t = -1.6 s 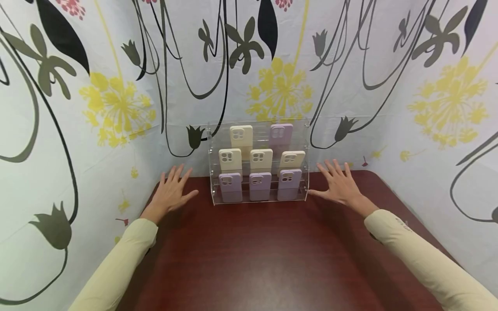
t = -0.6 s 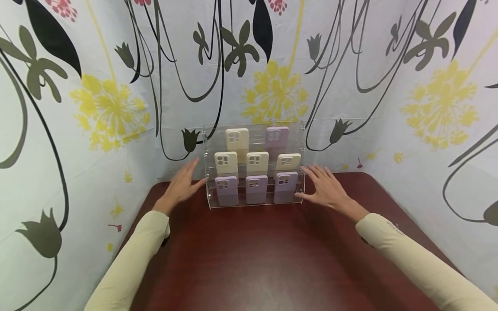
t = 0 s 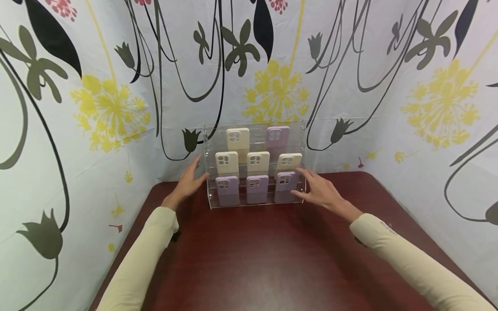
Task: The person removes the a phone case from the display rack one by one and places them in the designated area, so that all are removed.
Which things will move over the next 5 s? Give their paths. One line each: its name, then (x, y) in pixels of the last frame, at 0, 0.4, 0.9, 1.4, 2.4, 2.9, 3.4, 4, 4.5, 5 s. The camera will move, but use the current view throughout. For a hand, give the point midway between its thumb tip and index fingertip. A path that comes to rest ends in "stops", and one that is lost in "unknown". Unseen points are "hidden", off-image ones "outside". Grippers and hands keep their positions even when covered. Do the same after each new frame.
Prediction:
lavender phone case: (286, 187) (286, 187) (286, 187) (284, 187) (285, 174) (276, 186) (247, 200) (222, 213) (208, 218) (198, 223)
right hand: (298, 181) (295, 179) (297, 175) (296, 175) (299, 160) (289, 169) (259, 181) (234, 193) (220, 197) (211, 201)

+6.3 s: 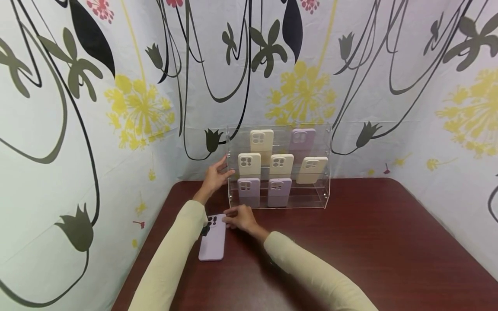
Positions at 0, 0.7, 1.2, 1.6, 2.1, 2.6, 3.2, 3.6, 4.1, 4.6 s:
right hand: (227, 217) (227, 218) (228, 218) (229, 218) (237, 215) (250, 213) (269, 209) (282, 206) (296, 197) (299, 187)

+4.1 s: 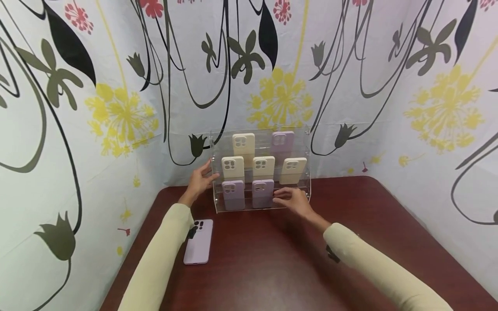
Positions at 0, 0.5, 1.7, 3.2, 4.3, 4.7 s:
lavender phone case: (262, 194) (262, 194) (260, 188) (237, 201) (225, 225) (221, 233)
right hand: (279, 197) (281, 187) (272, 177) (248, 182) (236, 205) (233, 211)

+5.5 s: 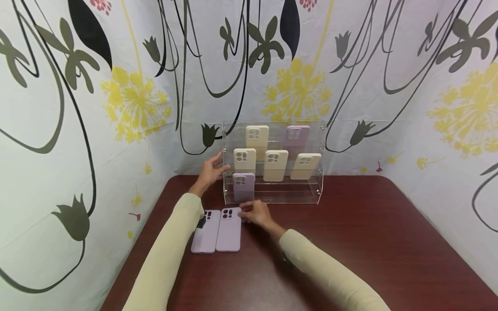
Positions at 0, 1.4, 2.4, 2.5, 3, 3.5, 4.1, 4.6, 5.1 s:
lavender phone case: (244, 187) (244, 187) (244, 187) (244, 187) (243, 187) (244, 183) (245, 178) (247, 192) (249, 205)
right hand: (242, 211) (255, 201) (260, 179) (259, 178) (255, 178) (257, 173) (259, 168) (259, 176) (261, 188)

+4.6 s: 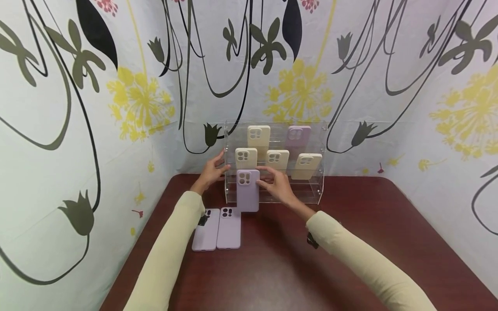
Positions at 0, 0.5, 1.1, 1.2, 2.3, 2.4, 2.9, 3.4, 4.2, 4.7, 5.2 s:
lavender phone case: (248, 191) (250, 204) (251, 219) (251, 221) (252, 226) stops
right hand: (261, 175) (262, 187) (263, 201) (263, 203) (263, 211) (263, 211) (268, 210) (287, 199) (321, 171) (322, 159) (321, 157)

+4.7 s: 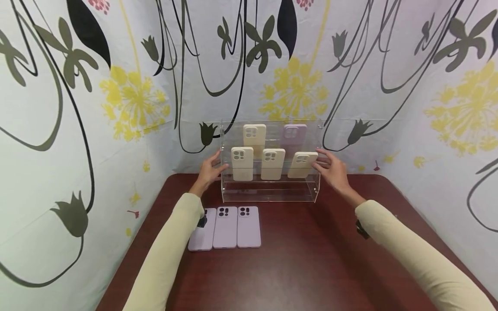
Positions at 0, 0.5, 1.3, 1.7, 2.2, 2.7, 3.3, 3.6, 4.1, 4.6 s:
cream phone case: (302, 165) (301, 164) (304, 154) (297, 159) (286, 176) (281, 188) (275, 205) (272, 210) (272, 220) (271, 224)
right hand: (319, 158) (317, 155) (320, 145) (314, 147) (301, 160) (294, 173) (288, 188) (286, 192) (284, 202) (282, 207)

